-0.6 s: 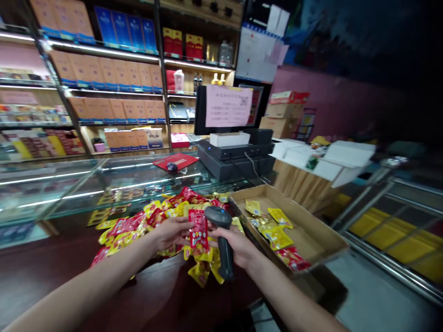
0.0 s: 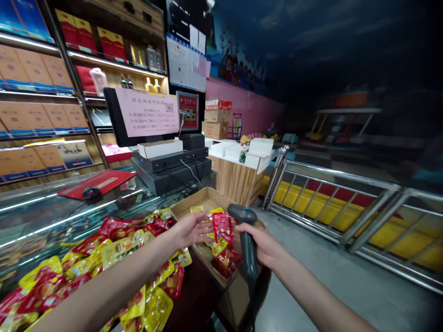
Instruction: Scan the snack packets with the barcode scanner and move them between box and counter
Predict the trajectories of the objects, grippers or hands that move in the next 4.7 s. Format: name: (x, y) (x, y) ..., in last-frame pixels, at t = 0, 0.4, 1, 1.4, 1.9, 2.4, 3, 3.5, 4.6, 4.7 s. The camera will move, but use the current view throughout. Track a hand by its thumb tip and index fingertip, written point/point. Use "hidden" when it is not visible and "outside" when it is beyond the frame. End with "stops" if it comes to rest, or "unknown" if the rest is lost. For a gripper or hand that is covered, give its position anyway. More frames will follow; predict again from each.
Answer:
black handheld barcode scanner: (246, 238) (198, 264) (86, 324) (87, 327) outside (96, 329) (102, 321) outside outside outside
red snack packet: (222, 227) (228, 231) (237, 238) stops
small yellow snack packet: hidden hidden outside outside outside outside (71, 314) hidden (99, 257) (101, 255)
left hand: (205, 211)/(211, 219) (165, 225)/(171, 231) outside outside outside outside (55, 321)/(70, 319) unknown

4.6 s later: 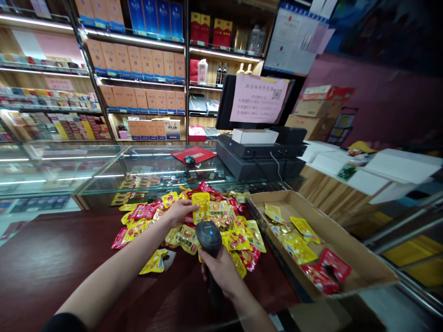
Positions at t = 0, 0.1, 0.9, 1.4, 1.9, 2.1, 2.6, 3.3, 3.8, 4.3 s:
black handheld barcode scanner: (211, 255) (211, 255) (261, 248) (331, 232) (266, 235) (215, 251) (170, 262) (209, 253) (212, 259) (206, 257)
small yellow snack packet: (201, 207) (201, 206) (224, 224) (281, 208) (282, 222) stops
small yellow snack packet: (155, 262) (155, 262) (155, 262) (155, 262) (155, 262) (155, 262) (144, 264) (188, 237) (199, 207) (198, 203)
left hand: (203, 206)/(199, 207) (202, 206)/(198, 206) (227, 216)/(228, 221) (280, 187)/(280, 198) (223, 193)/(228, 202) (175, 211)/(184, 219) (149, 259)/(148, 274) (188, 242)/(183, 236) (200, 208)/(196, 207) (200, 203)/(198, 201)
right hand: (197, 247)/(202, 251) (197, 247)/(201, 252) (250, 239)/(246, 228) (320, 223)/(316, 215) (256, 226)/(251, 218) (206, 245)/(202, 237) (160, 262)/(159, 254) (198, 253)/(197, 246) (196, 254)/(199, 253) (190, 250)/(194, 253)

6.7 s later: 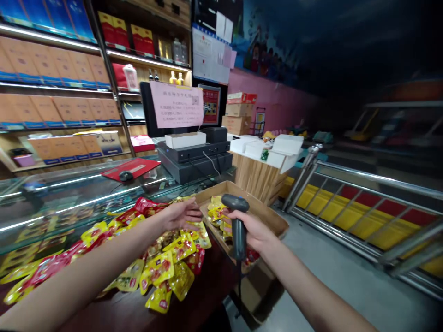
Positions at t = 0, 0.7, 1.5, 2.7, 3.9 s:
black handheld barcode scanner: (237, 222) (136, 270) (126, 290) (133, 282) (132, 280)
larger pale gold snack packet: (128, 275) (123, 270) (104, 304) (112, 238) (112, 234)
left hand: (196, 198)/(200, 207) (74, 286)/(97, 285) (85, 312)/(92, 294) (109, 229)/(109, 227) (116, 223)/(115, 221)
right hand: (227, 215)/(225, 211) (119, 271)/(122, 263) (110, 300)/(108, 293) (112, 289)/(120, 279) (112, 281)/(120, 287)

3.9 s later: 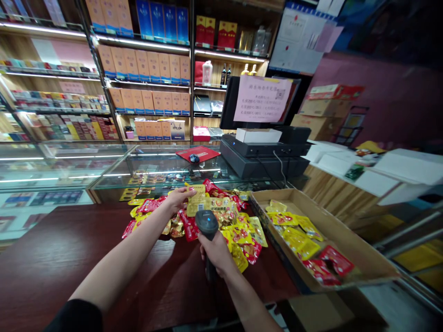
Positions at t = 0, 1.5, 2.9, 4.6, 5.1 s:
black handheld barcode scanner: (208, 239) (395, 274) (248, 279) (211, 249) (208, 250)
larger pale gold snack packet: (194, 199) (324, 257) (293, 271) stops
small yellow snack packet: hidden hidden (199, 259) (205, 200) (203, 201)
left hand: (199, 193)/(195, 190) (323, 213)/(314, 222) (197, 250)/(198, 240) (207, 204)/(205, 203) (204, 207)/(203, 204)
right hand: (196, 232)/(199, 239) (373, 252)/(366, 246) (236, 270)/(232, 257) (200, 242)/(202, 245) (195, 242)/(199, 247)

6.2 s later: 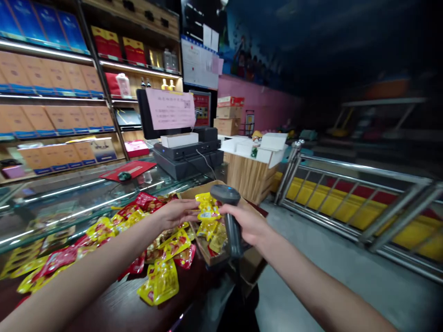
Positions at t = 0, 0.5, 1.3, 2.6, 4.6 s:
black handheld barcode scanner: (229, 215) (211, 221) (127, 252) (139, 267) (165, 245)
red snack packet: hidden hidden (121, 256) (133, 217) (224, 214)
left hand: (201, 203)/(201, 204) (179, 203)/(180, 203) (105, 251)/(110, 255) (128, 220)/(125, 221) (129, 216)/(142, 219)
right hand: (217, 210)/(217, 206) (200, 218)/(201, 217) (112, 253)/(113, 249) (123, 268)/(127, 264) (155, 239)/(153, 237)

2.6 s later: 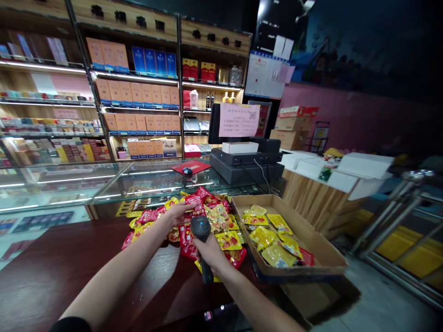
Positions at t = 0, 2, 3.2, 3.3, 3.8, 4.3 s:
black handheld barcode scanner: (203, 243) (227, 234) (200, 236) (199, 239) stops
red snack packet: (195, 205) (282, 231) stops
red snack packet: hidden hidden (183, 218) (185, 213) (191, 199) (190, 199)
left hand: (197, 204)/(193, 204) (200, 201)/(206, 207) (186, 219)/(184, 218) (188, 214)/(185, 213) (195, 202)/(192, 200) (194, 202)/(191, 200)
right hand: (192, 239)/(194, 237) (219, 226)/(217, 224) (192, 231)/(191, 226) (190, 233)/(190, 231) (186, 231)/(187, 234) (187, 231)/(187, 235)

